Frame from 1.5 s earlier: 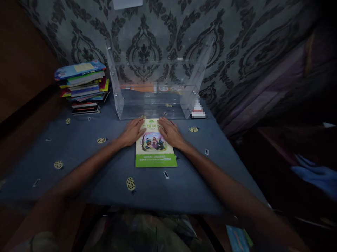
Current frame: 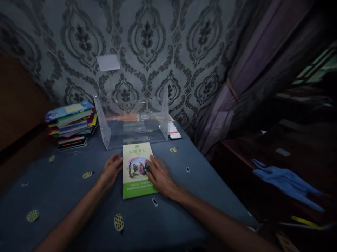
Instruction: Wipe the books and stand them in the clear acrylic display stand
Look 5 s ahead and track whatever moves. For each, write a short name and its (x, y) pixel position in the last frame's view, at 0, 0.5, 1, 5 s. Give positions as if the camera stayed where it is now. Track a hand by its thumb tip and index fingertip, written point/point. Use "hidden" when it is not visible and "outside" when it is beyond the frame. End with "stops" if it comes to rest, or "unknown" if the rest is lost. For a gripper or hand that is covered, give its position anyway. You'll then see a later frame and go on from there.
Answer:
cream and green illustrated book: (138, 169) (139, 171) (148, 163) (152, 77)
left hand: (123, 157)/(120, 154) (130, 154)/(132, 154) (139, 145)/(137, 145) unknown
right hand: (147, 172)/(145, 162) (147, 170)/(145, 159) (157, 152)/(152, 146) (164, 77)/(162, 84)

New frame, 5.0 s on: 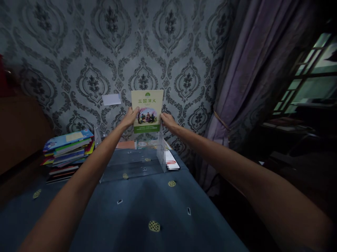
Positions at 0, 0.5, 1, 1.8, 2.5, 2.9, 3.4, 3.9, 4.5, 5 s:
blue book with pale yellow text panel: (69, 139) (69, 139) (69, 139) (69, 139) (67, 139) (63, 139) (53, 149) (61, 215) (70, 227) (124, 231)
right hand: (158, 113)/(157, 117) (160, 113)/(157, 115) (161, 116)/(156, 115) (155, 173)/(152, 172) (140, 191)/(137, 193) (140, 193)/(137, 194) (139, 193)/(136, 195) (137, 195)/(135, 197) (138, 195)/(135, 199) (140, 197)/(135, 191)

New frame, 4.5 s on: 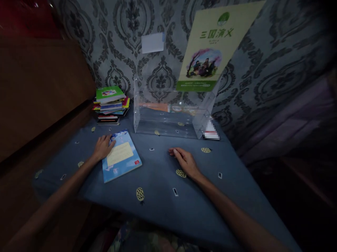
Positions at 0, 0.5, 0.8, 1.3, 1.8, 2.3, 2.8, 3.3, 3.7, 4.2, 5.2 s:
blue book with pale yellow text panel: (120, 154) (161, 168) (171, 170) (168, 162) stops
left hand: (113, 140)/(112, 135) (151, 149)/(150, 141) (158, 149)/(155, 138) (155, 150)/(157, 144) (156, 151)/(157, 144) (158, 150)/(159, 143) (175, 155)/(181, 151) (193, 212)/(207, 205) (191, 202)/(202, 198) (187, 183)/(197, 176) (168, 147)/(172, 143)
right hand: (173, 149)/(167, 151) (173, 151)/(169, 146) (181, 150)/(176, 143) (162, 155)/(152, 148) (179, 150)/(173, 143) (184, 147)/(177, 141) (185, 146)/(178, 140) (185, 146)/(178, 141) (185, 147)/(178, 141) (187, 146)/(179, 142) (178, 144)/(174, 138)

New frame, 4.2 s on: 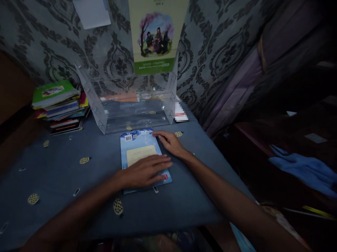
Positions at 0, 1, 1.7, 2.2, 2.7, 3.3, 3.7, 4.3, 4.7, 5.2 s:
left hand: (164, 177)/(172, 165) (142, 142)/(146, 136) (141, 142)/(146, 136) (146, 140)/(154, 133) (145, 141)/(155, 136) (148, 138)/(154, 133) (147, 140)/(153, 134) (151, 142)/(155, 136) (154, 145)/(156, 139) (155, 147)/(159, 143)
right hand: (159, 136)/(151, 134) (152, 136)/(147, 130) (162, 159)/(154, 152) (160, 161)/(154, 153) (160, 159)/(153, 152) (154, 145)/(149, 138) (156, 147)/(150, 139) (157, 146)/(150, 142) (159, 152)/(152, 147) (161, 156)/(154, 153)

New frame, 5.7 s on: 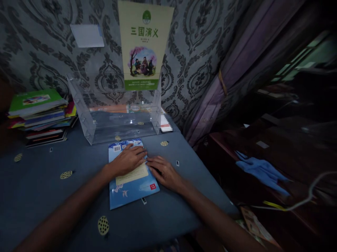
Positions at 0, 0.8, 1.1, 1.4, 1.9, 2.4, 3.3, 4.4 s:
left hand: (145, 159)/(148, 155) (145, 168)/(150, 163) (147, 171)/(152, 166) (147, 174)/(151, 171) (149, 184)/(154, 180) (147, 189)/(156, 181) (106, 151)/(115, 144) (112, 155)/(116, 147)
right hand: (150, 168)/(143, 165) (153, 178)/(146, 176) (155, 184)/(148, 181) (156, 187)/(149, 185) (160, 196)/(150, 193) (161, 200)/(155, 199) (111, 165)/(105, 158) (120, 217)/(109, 206)

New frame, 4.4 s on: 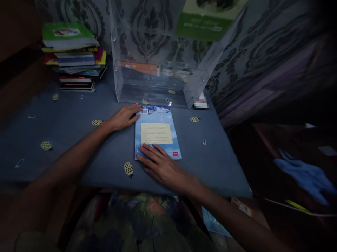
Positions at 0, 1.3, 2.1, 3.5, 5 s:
left hand: (140, 117)/(144, 110) (145, 114)/(150, 111) (162, 127)/(168, 120) (171, 162)/(175, 155) (136, 164)/(143, 141)
right hand: (145, 168)/(136, 158) (158, 121)/(157, 112) (168, 115)/(162, 107) (174, 144)/(166, 136) (165, 169)/(164, 148)

